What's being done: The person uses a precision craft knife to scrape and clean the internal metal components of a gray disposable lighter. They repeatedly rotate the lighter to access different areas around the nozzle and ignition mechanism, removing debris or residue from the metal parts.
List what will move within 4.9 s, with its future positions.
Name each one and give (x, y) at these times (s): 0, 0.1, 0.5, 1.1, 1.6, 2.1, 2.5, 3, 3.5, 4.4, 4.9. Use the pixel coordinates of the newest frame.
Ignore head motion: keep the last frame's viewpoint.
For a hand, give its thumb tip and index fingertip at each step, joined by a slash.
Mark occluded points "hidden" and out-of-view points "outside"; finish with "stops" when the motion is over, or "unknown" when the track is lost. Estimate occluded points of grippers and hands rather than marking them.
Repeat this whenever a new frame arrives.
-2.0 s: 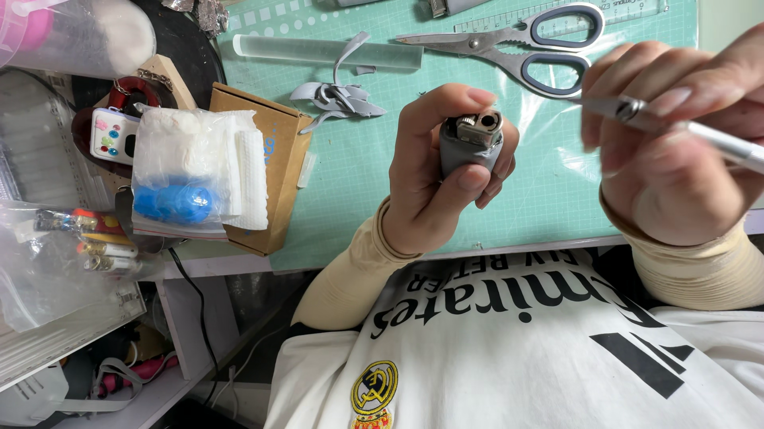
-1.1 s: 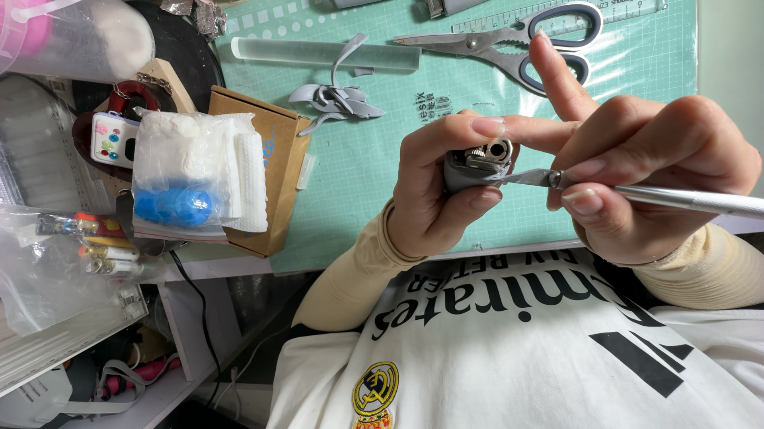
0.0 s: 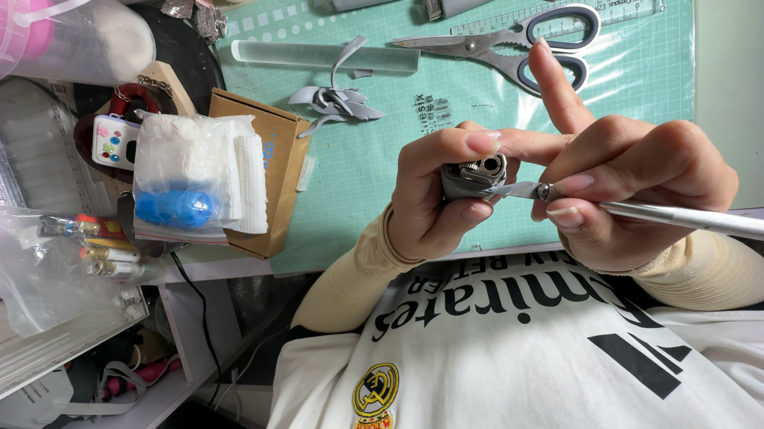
gray clay-covered lighter: (474, 176) (473, 176) (472, 182) (473, 189) (473, 200) (473, 169) (472, 159) (481, 157) (482, 161) (484, 190) (482, 197)
left hand: (485, 207)/(491, 150) (480, 208)/(488, 150) (467, 214)/(482, 150) (457, 214)/(486, 155) (441, 220)/(486, 167) (446, 192)/(456, 74) (429, 189)/(485, 85) (485, 205)/(486, 100) (480, 199)/(489, 104) (454, 213)/(513, 134) (449, 221)/(512, 145)
right hand: (573, 201)/(602, 183) (572, 201)/(601, 182) (581, 204)/(608, 185) (583, 196)/(613, 186) (593, 194)/(620, 183) (583, 200)/(630, 185) (592, 188)/(634, 167) (578, 198)/(621, 178) (575, 195)/(621, 180) (573, 200)/(623, 194) (581, 198)/(624, 187)

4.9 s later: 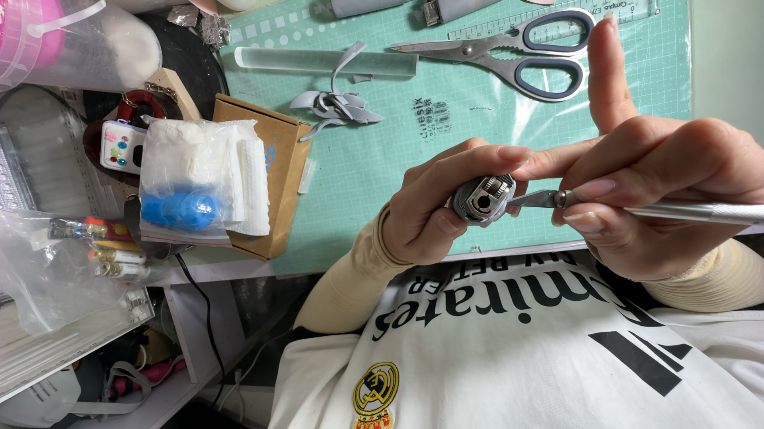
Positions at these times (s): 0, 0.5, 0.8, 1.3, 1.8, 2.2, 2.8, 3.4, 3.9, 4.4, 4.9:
gray clay-covered lighter: (483, 199) (484, 208) (460, 215) (435, 196) (482, 197) (481, 196) (489, 176) (494, 177) (489, 164) (497, 170) (491, 162)
silver craft knife: (652, 210) (662, 209) (695, 194) (744, 106) (700, 129) (702, 124) (667, 213) (670, 197) (685, 162) (674, 172) (676, 165)
left hand: (450, 223)/(513, 147) (444, 227)/(520, 167) (418, 232)/(486, 147) (386, 176)/(482, 98) (445, 159)/(552, 120) (444, 162)/(540, 110) (457, 180)/(513, 105) (469, 177)/(526, 106) (501, 196)/(497, 123) (519, 201)/(517, 133) (516, 184)/(505, 119)
right hand: (582, 201)/(626, 190) (597, 204)/(642, 185) (694, 179)/(678, 185) outside/(723, 120) (588, 103)/(636, 24) (599, 84)/(629, 2) (623, 228)/(623, 194) (605, 203)/(601, 166) (549, 160)/(596, 127) (536, 168)/(590, 133) (551, 154)/(600, 121)

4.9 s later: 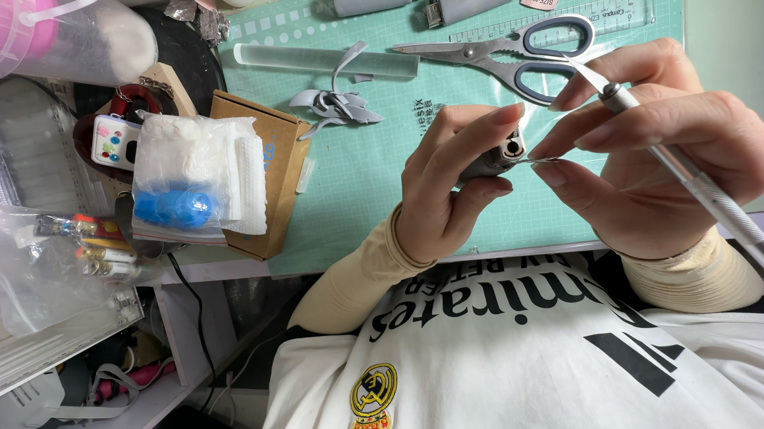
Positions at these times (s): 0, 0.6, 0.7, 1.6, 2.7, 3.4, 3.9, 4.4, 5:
gray clay-covered lighter: (494, 157) (477, 144) (471, 145) (486, 132) (460, 111) (498, 124) (471, 127) (465, 137) (486, 135)
silver craft knife: (674, 161) (669, 133) (669, 133) (654, 154) (705, 128) (653, 133) (684, 130) (716, 94) (684, 109)
thin gray clay strip: (537, 160) (522, 160) (524, 160) (522, 147) (563, 122) (546, 114) (562, 116) hidden hidden
left hand: (517, 180)/(509, 114) (504, 163)/(483, 106) (499, 161)/(476, 101) (513, 150)/(461, 82) (473, 129)/(466, 60) (524, 148)/(503, 87) (518, 144)/(478, 86) (513, 140)/(469, 89) (504, 163)/(470, 67)
right hand: (552, 151)/(601, 118) (549, 166)/(600, 129) (551, 164)/(602, 130) (524, 155)/(574, 109) (568, 122)/(638, 81) (548, 111)/(599, 79) (571, 106)/(629, 71) (671, 104)/(668, 60) (720, 121)/(649, 114)

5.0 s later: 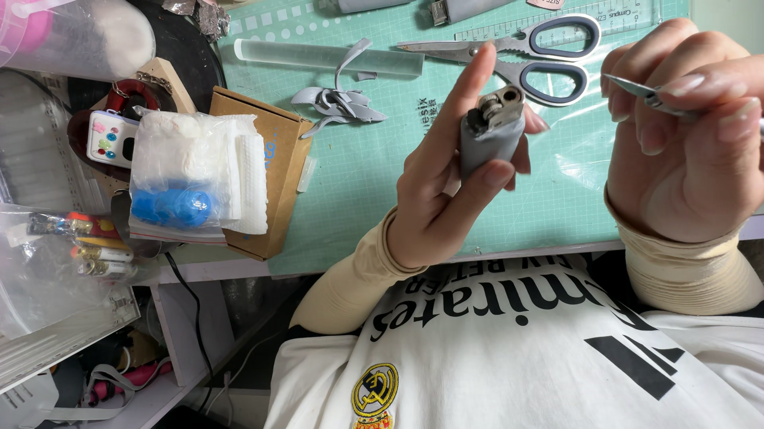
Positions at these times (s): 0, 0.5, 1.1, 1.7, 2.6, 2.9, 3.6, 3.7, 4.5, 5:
gray clay-covered lighter: (491, 133) (482, 202) (492, 133) (478, 150) (478, 155) (480, 155) (479, 158) (485, 163) (472, 139) (475, 128)
silver craft knife: (692, 110) (698, 126) (687, 141) (638, 174) (627, 182) (627, 184) (645, 181) (644, 182) (692, 150) (695, 129)
left hand: (509, 162)/(475, 65) (473, 228)/(511, 81) (528, 179)/(498, 98) (523, 157)/(492, 108) (518, 154)/(496, 108) (517, 156)/(494, 109) (514, 173)/(491, 117) (521, 175)/(497, 115) (498, 166)/(475, 72) (494, 153)/(479, 68)
right hand: (729, 122)/(656, 114) (704, 127)/(693, 75) (666, 157)/(665, 131) (588, 160)/(599, 157) (568, 165)/(584, 166) (566, 167)/(580, 168) (590, 166)/(604, 171) (585, 170)/(603, 175) (666, 135)/(668, 131) (676, 114)/(679, 117)

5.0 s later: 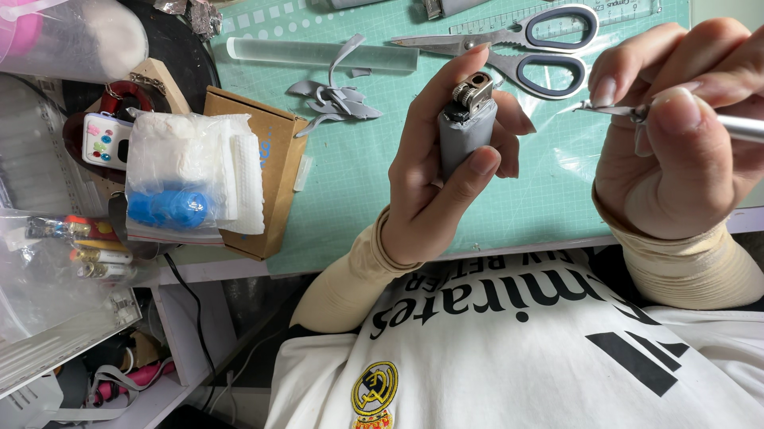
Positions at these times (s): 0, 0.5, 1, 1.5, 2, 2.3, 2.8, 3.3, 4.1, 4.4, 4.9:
gray clay-covered lighter: (467, 125) (397, 146) (190, 165) (232, 142) (443, 153) (459, 159) (465, 175) (461, 179) (466, 198) (466, 204) (470, 208)
silver craft knife: (692, 122) (710, 97) (371, 56) (406, 33) (595, 126) (595, 165) (591, 177) (584, 182) (586, 183) (585, 178) (590, 168)
left hand: (487, 150)/(470, 64) (405, 174)/(355, 62) (158, 197)/(104, 149) (231, 166)/(136, 108) (485, 187)/(449, 101) (496, 174)/(473, 119) (502, 190)/(475, 133) (508, 186)/(481, 141) (506, 213)/(490, 161) (504, 218)/(491, 171) (507, 221)/(495, 180)
right hand: (673, 106)/(676, 110) (656, 75)/(665, 77) (310, 74)/(312, 83) (353, 25)/(343, 34) (580, 118)/(584, 102) (565, 177)/(586, 144) (550, 175)/(579, 158) (542, 187)/(566, 169) stops

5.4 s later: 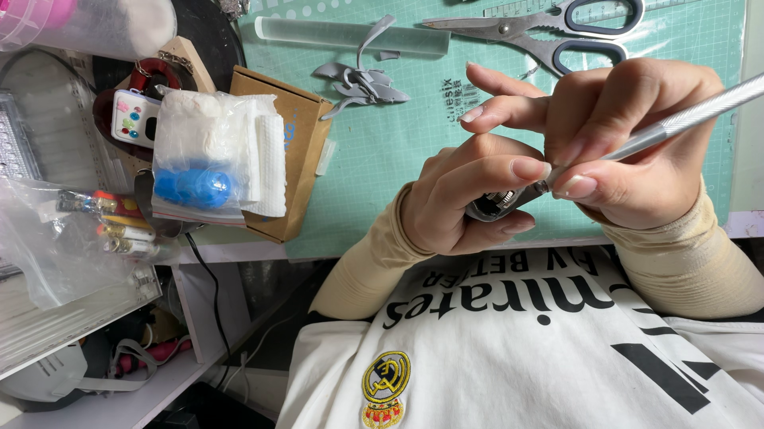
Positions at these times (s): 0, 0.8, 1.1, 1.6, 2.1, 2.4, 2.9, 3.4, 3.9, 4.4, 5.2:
gray clay-covered lighter: (499, 203) (497, 173) (497, 166) (477, 143) (500, 141) (501, 143) (396, 138) (262, 118) (274, 117) (324, 112) (471, 142)
silver craft knife: (639, 142) (641, 109) (645, 95) (704, 124) (686, 141) (691, 154) (672, 109) (421, 84) (412, 88) (516, 75) (670, 120)
left hand: (533, 220)/(532, 168) (531, 197)/(521, 129) (523, 193)/(517, 116) (506, 168)/(487, 82) (534, 177)/(518, 84) (527, 181)/(511, 88) (355, 156)/(393, 32) (179, 156)/(220, 53) (205, 142)/(227, 46) (276, 130)/(258, 5) (488, 170)/(460, 51)
right hand: (568, 177)/(594, 159) (578, 136)/(596, 144) (607, 107)/(610, 123) (597, 116)/(637, 83) (544, 127)/(582, 106) (563, 125)/(597, 119) (570, 62)/(619, 26) (349, 77)/(315, 41) (383, 85)/(359, 73) (464, 38)/(435, 24) (535, 97)/(580, 22)

